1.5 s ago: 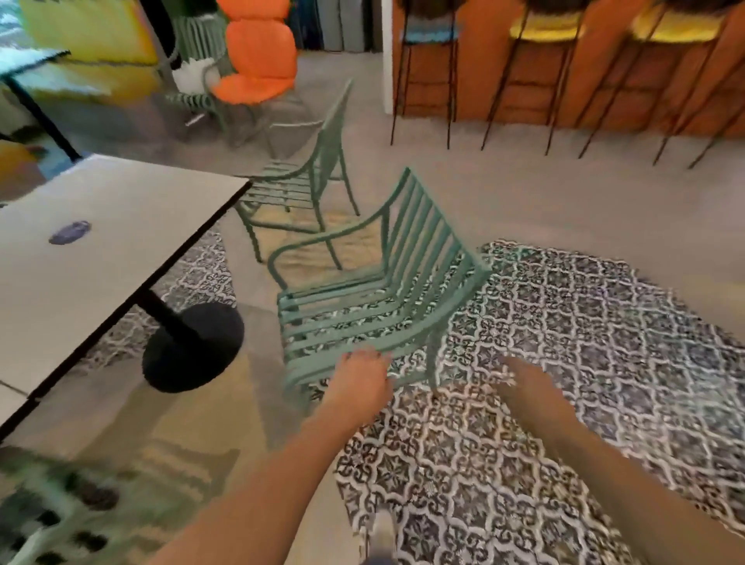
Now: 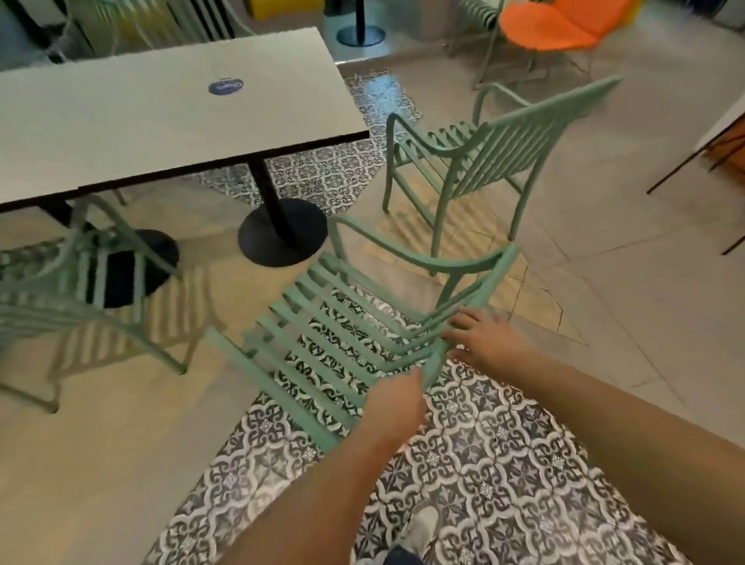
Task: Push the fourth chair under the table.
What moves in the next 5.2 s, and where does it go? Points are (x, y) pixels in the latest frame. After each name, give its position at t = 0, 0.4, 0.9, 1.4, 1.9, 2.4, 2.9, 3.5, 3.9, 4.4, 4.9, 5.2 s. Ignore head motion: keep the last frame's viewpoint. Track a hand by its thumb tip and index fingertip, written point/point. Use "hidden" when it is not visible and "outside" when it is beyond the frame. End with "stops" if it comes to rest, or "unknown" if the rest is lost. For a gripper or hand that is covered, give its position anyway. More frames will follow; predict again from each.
mint green slatted armchair: (355, 338) (325, 356) (310, 371) (306, 377) (310, 371) (310, 326) (302, 285) (297, 254) (290, 249) (284, 247) stops
left hand: (413, 389)/(413, 382) (337, 447)/(337, 444) (263, 515)/(263, 509) outside (177, 509)/(177, 518) (172, 395)/(174, 396) (168, 299)/(167, 302) (183, 243)/(181, 250) (176, 225)/(176, 237) (171, 215)/(171, 232) (165, 212)/(164, 228) (160, 209)/(166, 225)
right hand: (443, 352)/(436, 332) (373, 420)/(376, 402) (314, 483)/(324, 453) (433, 374)/(438, 393) (436, 371)/(436, 372) (410, 302)/(407, 303) (380, 249)/(376, 253) (368, 196)/(373, 201) (352, 185)/(359, 187) (341, 174)/(355, 182) (337, 169)/(348, 178) (335, 172)/(343, 179)

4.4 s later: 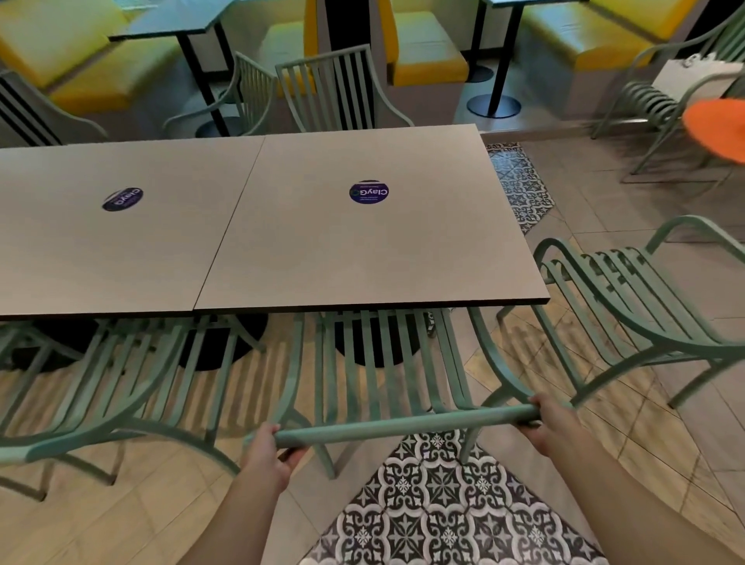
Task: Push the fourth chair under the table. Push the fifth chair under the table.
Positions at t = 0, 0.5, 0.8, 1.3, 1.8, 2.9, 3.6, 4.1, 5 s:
mint green slatted armchair: (384, 375) (380, 369) (379, 371) (405, 369) stops
mint green slatted armchair: (640, 312) (640, 312) (640, 312) (640, 312) (640, 312) (639, 317) (638, 299) (622, 277) (569, 263)
left hand: (285, 423)/(278, 432) (279, 418)/(271, 427) (274, 414)/(275, 425) (423, 418)/(422, 438) (641, 403)/(621, 383) outside outside outside outside
right hand: (525, 401)/(536, 404) (521, 394)/(529, 398) (517, 398)/(522, 402) (592, 441)/(580, 443) outside outside outside outside outside/(741, 165)

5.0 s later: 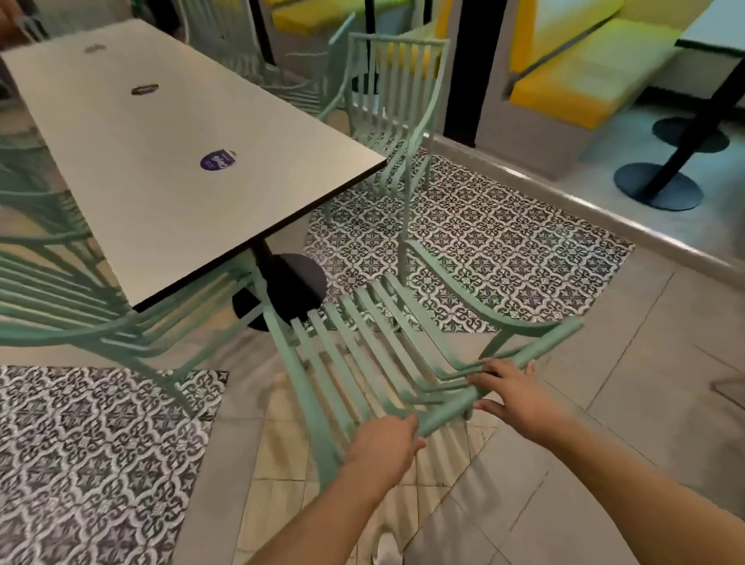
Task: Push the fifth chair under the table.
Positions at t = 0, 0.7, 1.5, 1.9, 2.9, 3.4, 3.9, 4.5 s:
mint green slatted armchair: (384, 361) (367, 340) (358, 329) (343, 321) (341, 318) (343, 318) (338, 315) (345, 312)
left hand: (426, 431)/(409, 425) (310, 393)/(296, 401) (338, 381)/(331, 394) (320, 362)/(314, 376) (315, 366)/(317, 380) (313, 372)/(308, 385) (299, 374)/(299, 381) (289, 350)/(276, 372)
right hand: (472, 402)/(465, 380) (479, 293)/(493, 269) (480, 264)/(488, 271) (452, 251)/(460, 258) (450, 247)/(455, 254) (453, 250)/(459, 257) (445, 248)/(450, 254) (464, 242)/(459, 245)

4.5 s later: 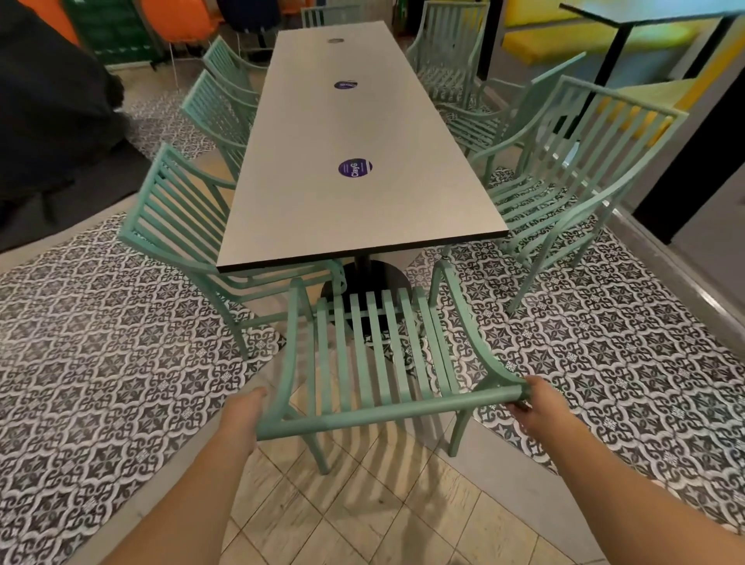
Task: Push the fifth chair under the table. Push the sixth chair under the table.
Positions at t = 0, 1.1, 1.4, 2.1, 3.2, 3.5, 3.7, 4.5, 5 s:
mint green slatted armchair: (382, 361) (450, 330) stops
mint green slatted armchair: (559, 192) (559, 192) (559, 192) (576, 166) (539, 181) (552, 187) (555, 187) (554, 182) (567, 187)
left hand: (266, 387)/(251, 397) (562, 318)/(543, 311) (614, 256)/(597, 254) (724, 125)/(708, 127) (632, 93)/(618, 99) (625, 93)/(608, 100) (623, 97)/(610, 103) (630, 90)/(630, 102) (653, 107)/(652, 117)
right hand: (520, 382)/(517, 380) (641, 315)/(642, 300) (671, 259)/(673, 249) outside (659, 68)/(649, 71) (626, 67)/(610, 66) (610, 81)/(592, 77) (616, 82)/(592, 97) (645, 83)/(615, 107)

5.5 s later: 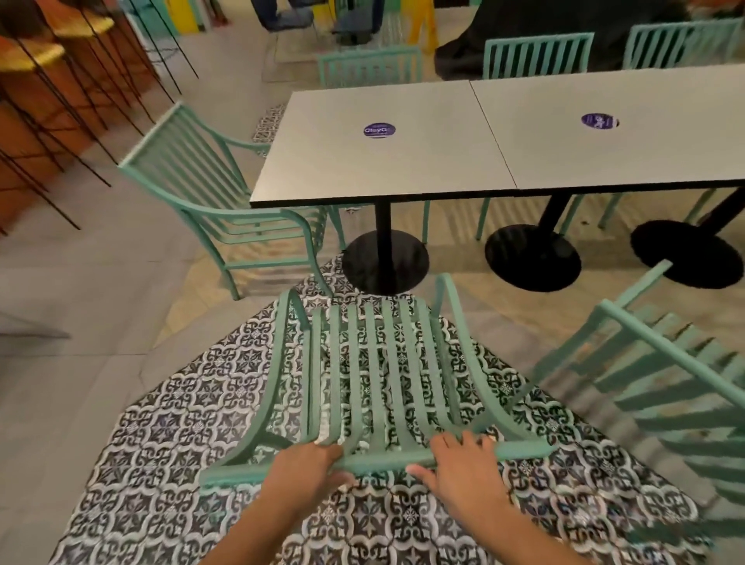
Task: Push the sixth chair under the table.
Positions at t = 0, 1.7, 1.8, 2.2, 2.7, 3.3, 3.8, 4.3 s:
mint green slatted armchair: (372, 390) (382, 354) (384, 346) (390, 319) (395, 297) (394, 286) (391, 283) (386, 280)
right hand: (413, 461)/(430, 445) (512, 356)/(509, 364) (513, 341)/(507, 350) (514, 303)/(510, 312) (504, 266)/(508, 277) (503, 249)/(504, 266) (501, 241)/(499, 254) (491, 239)/(488, 249)

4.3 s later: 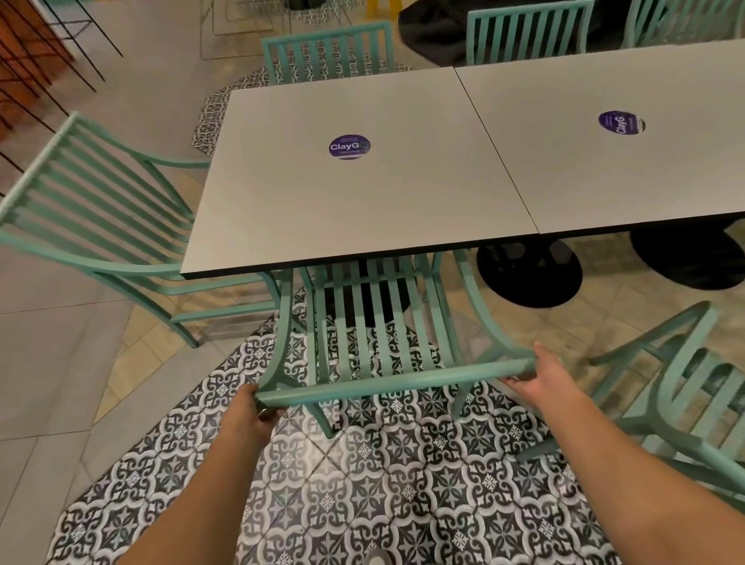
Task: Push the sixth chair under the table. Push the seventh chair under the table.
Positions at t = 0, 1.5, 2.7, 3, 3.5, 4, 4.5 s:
mint green slatted armchair: (372, 328) (395, 324) stops
mint green slatted armchair: (689, 402) (689, 402) outside outside outside outside outside
left hand: (264, 384)/(270, 391) (443, 363)/(434, 348) outside/(736, 480) outside outside outside outside/(735, 520)
right hand: (529, 341)/(523, 351) outside outside outside outside outside outside

